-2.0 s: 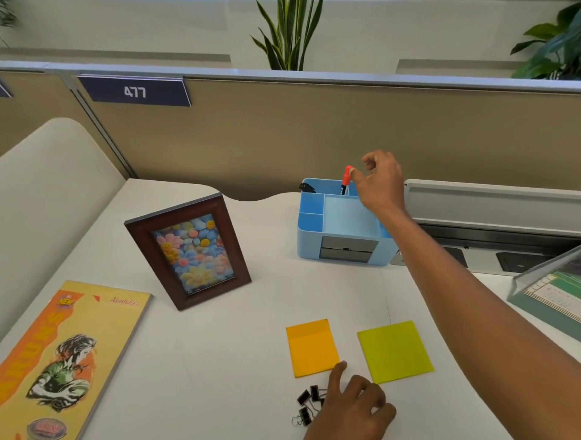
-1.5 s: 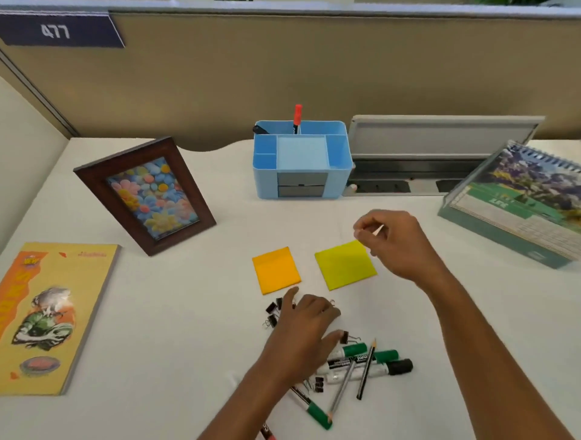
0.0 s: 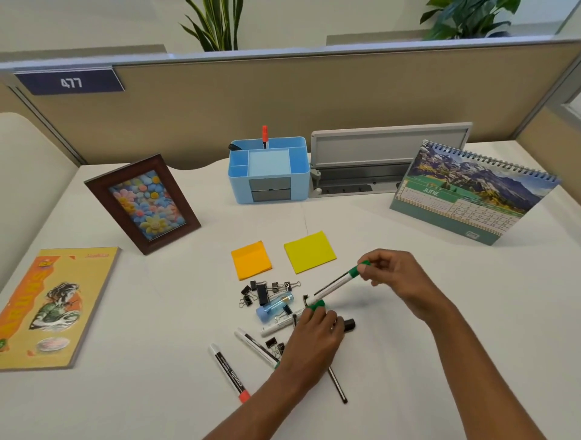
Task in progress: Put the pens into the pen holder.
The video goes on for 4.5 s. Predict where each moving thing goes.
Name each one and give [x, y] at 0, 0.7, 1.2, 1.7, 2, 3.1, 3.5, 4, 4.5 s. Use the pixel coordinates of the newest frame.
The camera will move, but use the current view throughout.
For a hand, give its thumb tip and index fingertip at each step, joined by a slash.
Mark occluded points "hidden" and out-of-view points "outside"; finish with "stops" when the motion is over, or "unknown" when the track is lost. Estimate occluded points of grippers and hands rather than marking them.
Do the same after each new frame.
black-capped marker: [343, 326] [249, 173] [244, 125] [255, 141] [253, 141] [258, 139] [242, 144] [235, 144] [235, 144]
slim green-capped marker: [341, 279] [325, 220] [308, 193] [299, 152] [269, 110] [267, 141] stops
left hand: [332, 335]/[336, 328] [248, 164]/[229, 136] [242, 115]/[235, 102] [243, 138]/[250, 127] [236, 144]/[246, 125] [258, 131]/[253, 122] [252, 129]/[245, 123] [247, 161]/[247, 155] [276, 376]/[282, 364]
right hand: [359, 271]/[358, 269] [347, 207]/[346, 201] [331, 177]/[329, 174] [316, 136]/[317, 129] [277, 94]/[282, 86] [291, 127]/[287, 129] [315, 156]/[313, 150] [303, 287]/[299, 283] [317, 314]/[310, 305]

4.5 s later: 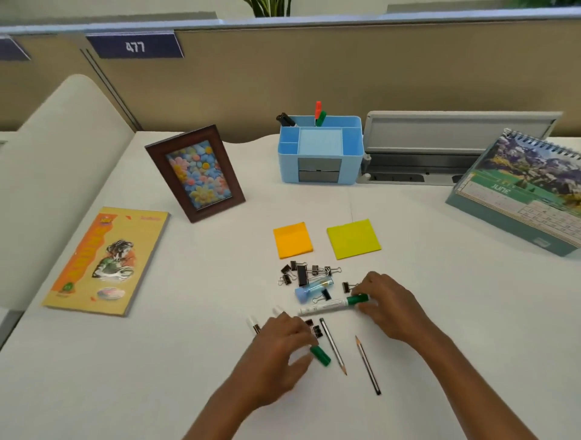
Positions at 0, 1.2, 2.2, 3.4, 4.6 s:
black-capped marker: [281, 120] hidden hidden [287, 115] [306, 117]
black-capped marker: [289, 121] hidden hidden [295, 117] [311, 118]
slim green-capped marker: [304, 339] [294, 111] [305, 120] [303, 117] [313, 106]
thick green-capped marker: [333, 305] [350, 237] [338, 86] [321, 118] [319, 116]
left hand: [314, 357]/[321, 346] [287, 93]/[276, 67] [296, 110]/[300, 110] [287, 118]/[289, 104] [285, 145]/[290, 134]
right hand: [357, 303]/[350, 292] [358, 227]/[361, 208] [347, 72]/[353, 59] [315, 124]/[320, 114] [331, 125]/[330, 122]

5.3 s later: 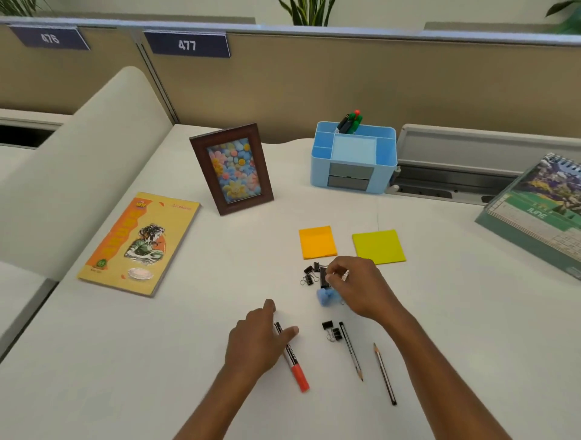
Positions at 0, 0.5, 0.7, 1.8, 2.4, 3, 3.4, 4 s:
red-capped marker: [290, 353] [289, 265] [306, 242] [345, 97] [334, 125] stops
striped pencil: [351, 351] [351, 351] [351, 351] [351, 351] [351, 351] [351, 351] [361, 367] hidden
left hand: [295, 322]/[275, 310] [278, 262]/[279, 263] [293, 237]/[296, 241] [290, 264]/[282, 251] [305, 291]/[302, 281] [342, 352]/[350, 338] [348, 365]/[363, 371] [346, 273]/[353, 246]
right hand: [329, 275]/[326, 278] [304, 287]/[301, 256] [317, 242]/[315, 231] [354, 81]/[354, 75] [339, 116]/[344, 116] [393, 172]/[391, 164] [397, 279]/[398, 279] [378, 349]/[383, 339]

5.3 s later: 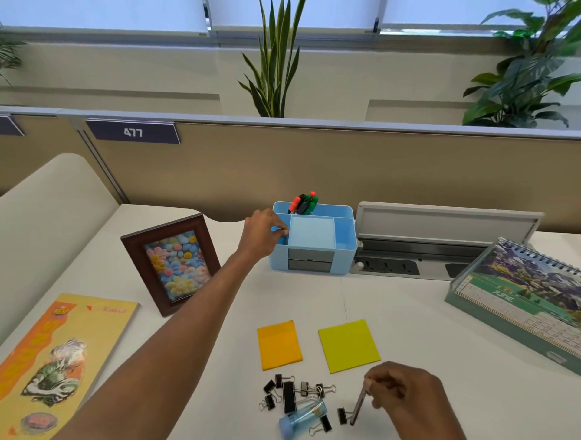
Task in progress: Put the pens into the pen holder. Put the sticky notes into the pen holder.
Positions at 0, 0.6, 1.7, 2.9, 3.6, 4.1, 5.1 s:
striped pencil: [360, 402] [296, 223] [286, 239] stops
yellow-green sticky note pad: [349, 346] [349, 346] [349, 346] [352, 346] [355, 185] [337, 204] [335, 215]
orange sticky note pad: [280, 345] [280, 345] [280, 345] [280, 345] [280, 345] [280, 345] [307, 300]
left hand: [285, 230]/[286, 228] [272, 313]/[280, 297] [271, 366]/[280, 349] [283, 351]/[287, 317] [268, 372]/[286, 351] [284, 375]/[279, 336] [300, 281]/[305, 278]
right hand: [366, 389]/[364, 394] [307, 214]/[303, 216] [303, 243]/[304, 248] [361, 341]/[376, 342] [373, 178]/[367, 170] [349, 193]/[345, 188] [338, 210]/[334, 208]

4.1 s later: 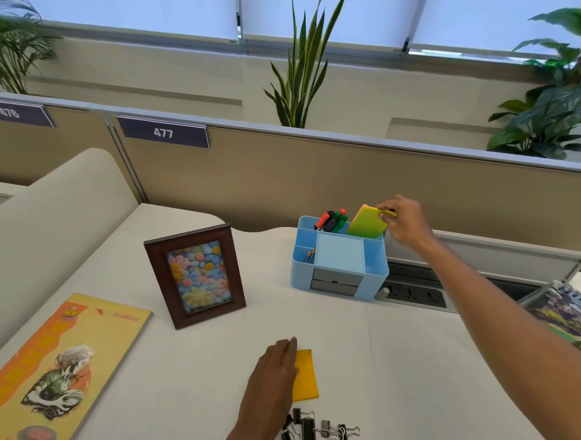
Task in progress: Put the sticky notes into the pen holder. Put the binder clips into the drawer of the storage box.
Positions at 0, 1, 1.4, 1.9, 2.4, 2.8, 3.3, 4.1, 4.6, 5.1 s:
yellow-green sticky note pad: [369, 224] [365, 236] stops
orange sticky note pad: [301, 375] [336, 330] [376, 250] [379, 209] [362, 231] [362, 236] hidden hidden hidden hidden
translucent blue tube: outside outside outside outside outside outside outside outside [367, 383] [360, 237]
left hand: [301, 408]/[298, 362] [330, 307]/[336, 304] [364, 235]/[366, 228] [314, 341]/[313, 333] [317, 375]/[313, 373] [318, 383]/[317, 380] [299, 438]/[304, 420] outside outside/[278, 417] outside
right hand: [383, 214]/[378, 208] [375, 233]/[369, 230] [395, 245]/[391, 244] [392, 198]/[388, 196] [371, 227]/[368, 227] [385, 219]/[379, 226] [380, 382]/[374, 380] outside [375, 392]/[370, 382] [368, 241]/[367, 234]

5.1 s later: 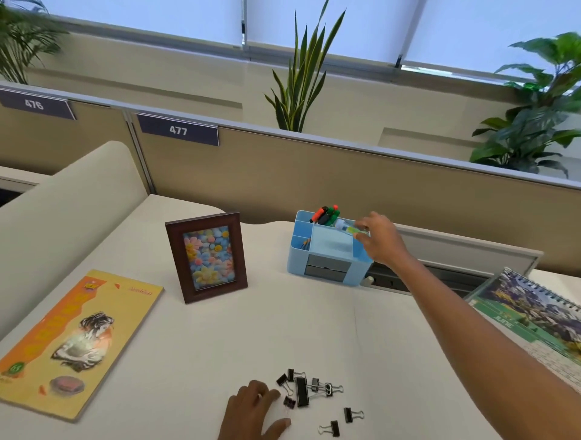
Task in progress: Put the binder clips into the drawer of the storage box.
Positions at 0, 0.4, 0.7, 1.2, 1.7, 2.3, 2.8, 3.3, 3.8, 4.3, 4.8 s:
translucent blue tube: [350, 229] [331, 230] stops
small gray plastic drawer: [324, 274] [324, 274] [324, 274] [324, 274] [324, 274] [327, 274] [327, 278] [328, 291] [362, 342] [363, 374] [363, 374]
left hand: [291, 426]/[282, 396] [288, 414]/[282, 404] [287, 410]/[282, 411] [296, 338]/[305, 328] [319, 257]/[328, 243] [325, 255]/[328, 245] [326, 252]/[328, 243] [325, 253]/[328, 244] [329, 260]/[329, 242] [278, 400]/[283, 376] outside
right hand: [356, 232]/[356, 226] [338, 231]/[337, 227] [337, 228]/[340, 224] [332, 300]/[330, 295] [325, 282]/[322, 279] [323, 279]/[321, 275] [326, 277]/[320, 276] [337, 292]/[325, 302] [382, 358]/[367, 368] [387, 416]/[380, 422] [390, 420]/[384, 410]

